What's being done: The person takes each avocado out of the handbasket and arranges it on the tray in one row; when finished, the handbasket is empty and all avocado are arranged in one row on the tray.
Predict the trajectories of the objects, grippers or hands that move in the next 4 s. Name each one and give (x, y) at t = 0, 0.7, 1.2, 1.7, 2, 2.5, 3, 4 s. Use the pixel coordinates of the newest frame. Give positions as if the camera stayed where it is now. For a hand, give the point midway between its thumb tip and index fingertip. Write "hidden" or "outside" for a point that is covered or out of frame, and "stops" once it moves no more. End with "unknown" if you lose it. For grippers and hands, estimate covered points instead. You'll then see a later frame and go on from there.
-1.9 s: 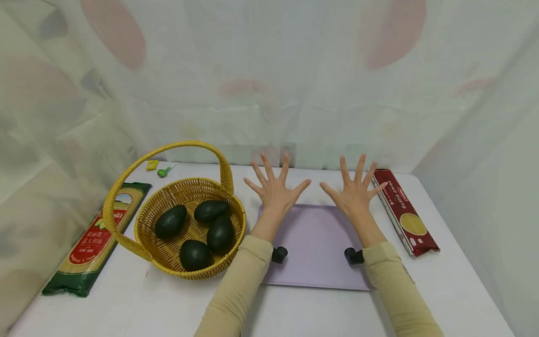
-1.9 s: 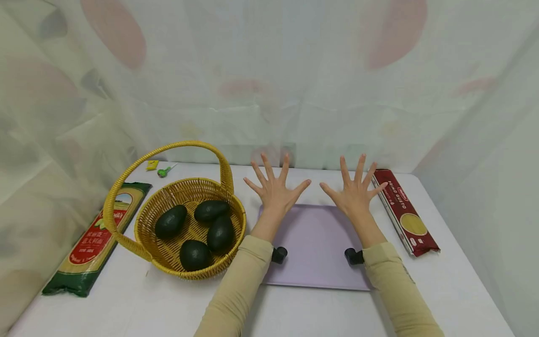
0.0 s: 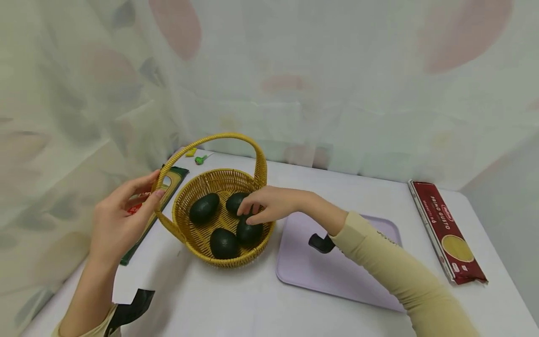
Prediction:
dark green avocado: (225, 244) (225, 244) (226, 245) (229, 246) (234, 245) (235, 242) (236, 243) (240, 226)
right hand: (238, 220) (209, 234) (205, 238) (205, 239) (210, 241) (218, 247) (223, 249) (227, 231)

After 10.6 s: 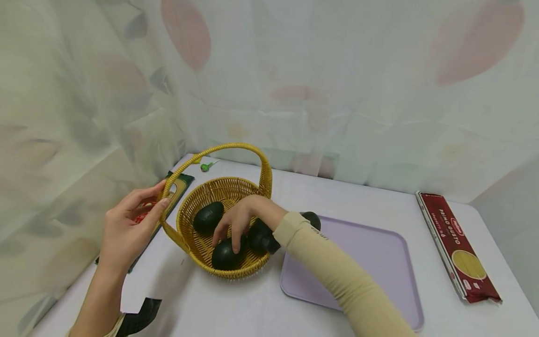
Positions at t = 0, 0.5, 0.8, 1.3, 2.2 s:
dark green avocado: hidden (230, 253) (230, 253) (230, 254) (256, 231)

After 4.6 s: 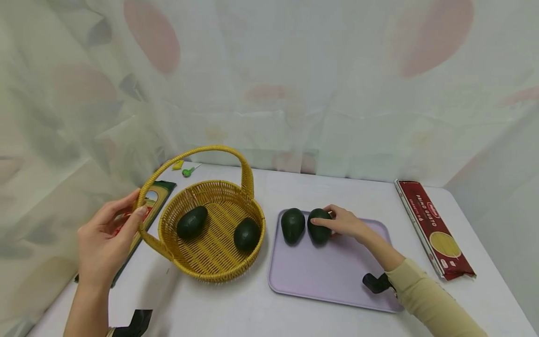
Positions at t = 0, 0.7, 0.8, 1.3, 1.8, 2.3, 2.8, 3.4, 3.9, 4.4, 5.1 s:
dark green avocado: (247, 235) (247, 235) (247, 235) (247, 235) (247, 235) (247, 235) (247, 235) (233, 249) stops
right hand: (312, 218) (315, 217) (316, 217) (311, 204) (280, 199) (249, 203) (229, 219) (215, 236) (209, 248) (207, 258) (212, 255)

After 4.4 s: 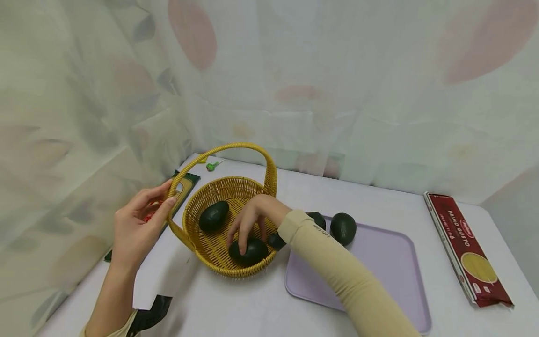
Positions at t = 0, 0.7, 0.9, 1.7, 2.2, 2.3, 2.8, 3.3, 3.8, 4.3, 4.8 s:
dark green avocado: (248, 251) (249, 247) (252, 248) (255, 237) (270, 226) (275, 223) (308, 219) (342, 220) (371, 226) (380, 231) (374, 237)
right hand: (227, 253) (232, 250) (235, 252) (240, 245) (255, 233) (260, 230) (291, 222) (326, 222) (355, 226) (367, 225) (367, 225)

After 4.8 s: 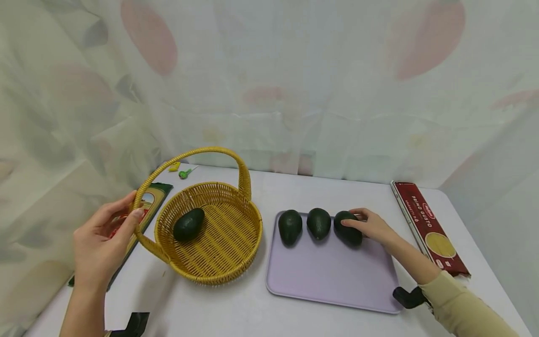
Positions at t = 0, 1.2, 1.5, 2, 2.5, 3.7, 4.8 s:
dark green avocado: (189, 225) (189, 225) (189, 225) (189, 225) (189, 225) (189, 225) (192, 239)
right hand: (341, 218) (340, 214) (340, 206) (313, 202) (275, 208) (209, 212) (179, 235)

